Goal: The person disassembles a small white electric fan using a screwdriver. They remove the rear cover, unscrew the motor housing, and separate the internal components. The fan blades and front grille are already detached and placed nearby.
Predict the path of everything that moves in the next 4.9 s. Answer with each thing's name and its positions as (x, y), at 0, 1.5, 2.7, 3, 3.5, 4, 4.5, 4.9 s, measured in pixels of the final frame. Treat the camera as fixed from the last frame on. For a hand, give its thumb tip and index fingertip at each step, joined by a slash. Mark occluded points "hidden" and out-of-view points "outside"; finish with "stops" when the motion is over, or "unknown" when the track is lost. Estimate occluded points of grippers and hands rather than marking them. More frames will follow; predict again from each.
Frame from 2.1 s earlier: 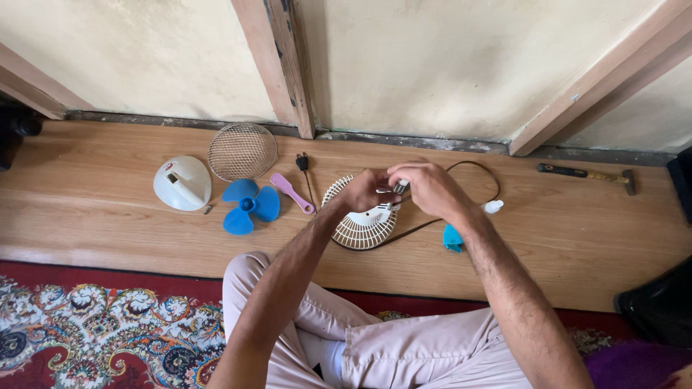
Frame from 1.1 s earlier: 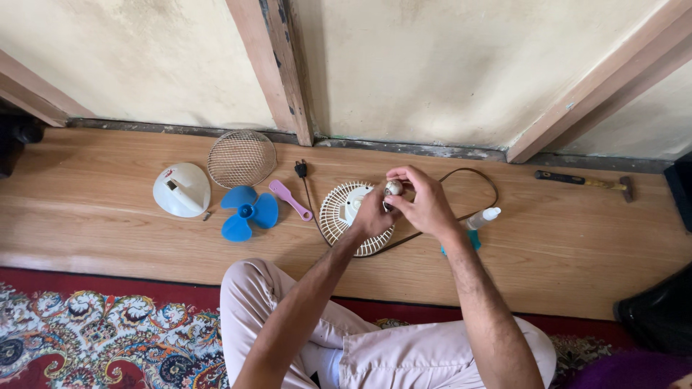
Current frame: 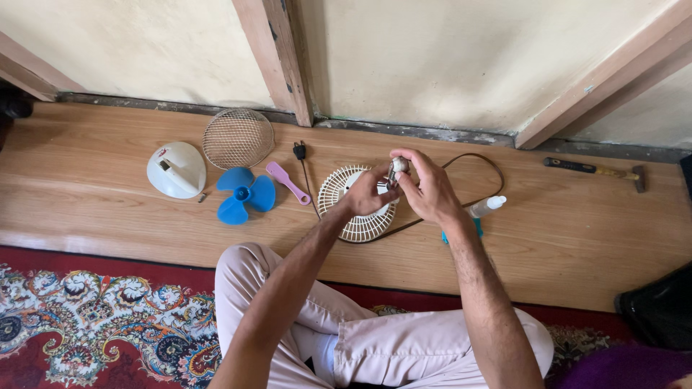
screwdriver with stars-and-stripes handle: (397, 170) (402, 174) (418, 197) (404, 203) (396, 206) (410, 202) (424, 209) (414, 212)
white vented motor cover: (359, 184) (362, 188) (378, 176) (368, 179) stops
left hand: (401, 197)/(405, 170) (402, 214)/(395, 173) (389, 195)/(382, 153) (385, 180)/(366, 148) (381, 167)/(372, 153) (382, 168)/(378, 157) stops
right hand: (397, 173)/(394, 153) (387, 184)/(400, 166) (401, 202)/(412, 193) (389, 211)/(397, 201) (381, 214)/(391, 199) (397, 207)/(404, 197) (413, 213)/(427, 199) (407, 219)/(420, 202)

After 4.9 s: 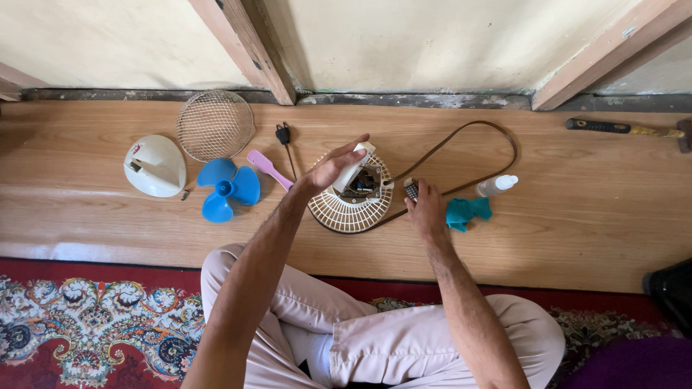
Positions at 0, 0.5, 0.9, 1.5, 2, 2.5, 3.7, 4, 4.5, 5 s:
screwdriver with stars-and-stripes handle: (413, 191) (410, 193) hidden hidden hidden (419, 218) stops
white vented motor cover: (353, 169) (353, 172) (367, 170) (374, 176) (372, 177) (385, 164) stops
small white knob: hidden hidden hidden hidden (359, 175) (371, 163) hidden hidden hidden (378, 162)
left hand: (362, 151)/(363, 137) (363, 163)/(365, 140) (383, 188)/(366, 138) (390, 202)/(376, 147) (360, 189)/(362, 162) (373, 166)/(365, 158) (383, 158)/(383, 152) (372, 157)/(374, 152) (377, 156)/(380, 152) (364, 142)/(350, 130)
right hand: (406, 199)/(419, 179) (405, 201)/(420, 182) (399, 181)/(393, 186) (393, 186)/(387, 188) (397, 182)/(391, 185) (409, 166)/(402, 173) (411, 166)/(407, 176) stops

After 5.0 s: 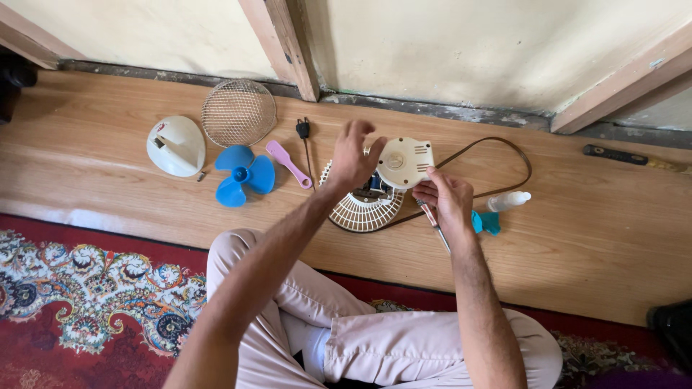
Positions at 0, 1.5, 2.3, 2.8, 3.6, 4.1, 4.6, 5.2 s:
white vented motor cover: (405, 162) (377, 183) (365, 184) (374, 193) (378, 193) (375, 184) (373, 180) (376, 186)
small white knob: (395, 161) (378, 175) (370, 179) (382, 179) (388, 172) (421, 191) (413, 212) hidden
left hand: (383, 140)/(370, 127) (369, 185)/(373, 174) (368, 188)/(370, 177) (368, 189)/(371, 179) (367, 188)/(372, 180) (359, 180)/(367, 177) (366, 174)/(373, 170) (376, 190)/(363, 183)
right hand: (431, 169)/(423, 175) (381, 185)/(388, 176) (368, 185)/(371, 176) (383, 190)/(389, 181) (387, 174)/(399, 181) (426, 181)/(426, 184) (407, 196)/(397, 190) (406, 196)/(403, 202)

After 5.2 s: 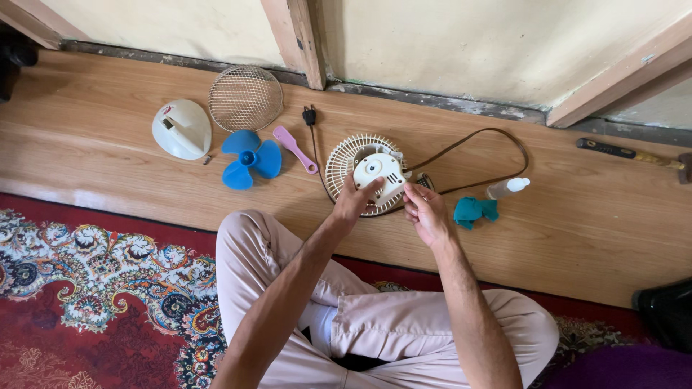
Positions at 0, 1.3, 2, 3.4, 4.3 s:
white vented motor cover: (379, 176) (353, 189) (361, 162) (328, 160) (293, 135)
small white knob: hidden hidden (403, 168) (330, 128) (302, 126)
left hand: (380, 180)/(366, 174) (354, 163)/(367, 171) (388, 177)/(361, 145) (364, 194)/(358, 153) (300, 144)/(289, 132)
right hand: (409, 187)/(405, 192) (377, 190)/(381, 182) (409, 170)/(407, 159) (338, 133)/(339, 126) (309, 128)/(309, 124)

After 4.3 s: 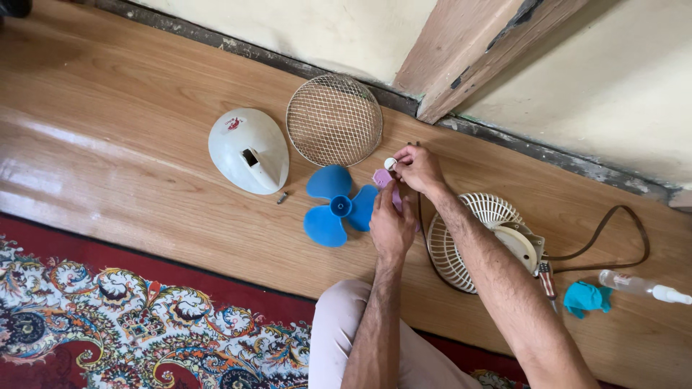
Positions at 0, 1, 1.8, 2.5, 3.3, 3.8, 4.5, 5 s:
screwdriver with stars-and-stripes handle: (547, 282) (547, 282) (519, 266) (518, 262) (578, 245) (580, 246) (574, 246) (578, 255)
white vented motor cover: (516, 249) (516, 249) (560, 275) (636, 297) (568, 266) stops
small white knob: (390, 164) (368, 156) stops
white fan body with rear grille: (480, 242) (445, 239) (468, 239) stops
left hand: (407, 198)/(391, 179) (410, 231)/(406, 213) (458, 265)/(458, 201) (509, 250)/(475, 205) (465, 207)/(447, 196) (481, 212)/(446, 196) (471, 212)/(449, 194) (470, 215)/(444, 196)
right hand: (395, 166)/(394, 160) (450, 202)/(442, 192) (495, 251)/(501, 231) (503, 251)/(511, 228) (596, 239)/(603, 223) (584, 242)/(602, 232) (577, 242)/(594, 233) (576, 252)/(598, 246)

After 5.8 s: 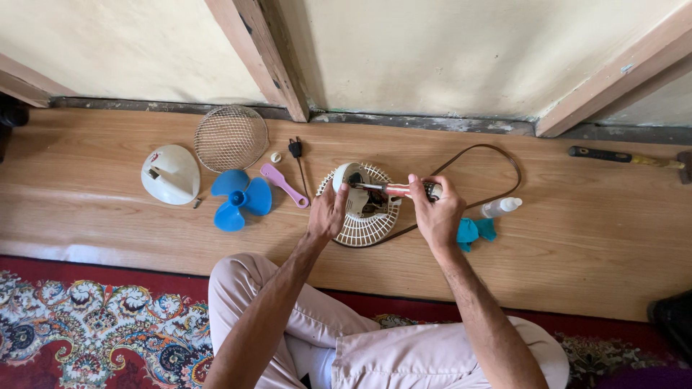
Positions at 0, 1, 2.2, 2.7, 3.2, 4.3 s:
screwdriver with stars-and-stripes handle: (403, 190) (395, 188) (388, 196) (388, 196) (387, 194) (388, 189)
right hand: (412, 179)/(421, 183) (406, 202)/(408, 183) (391, 205)/(397, 184) (388, 212)/(403, 181) (397, 210)/(398, 188) (390, 202)/(407, 174)

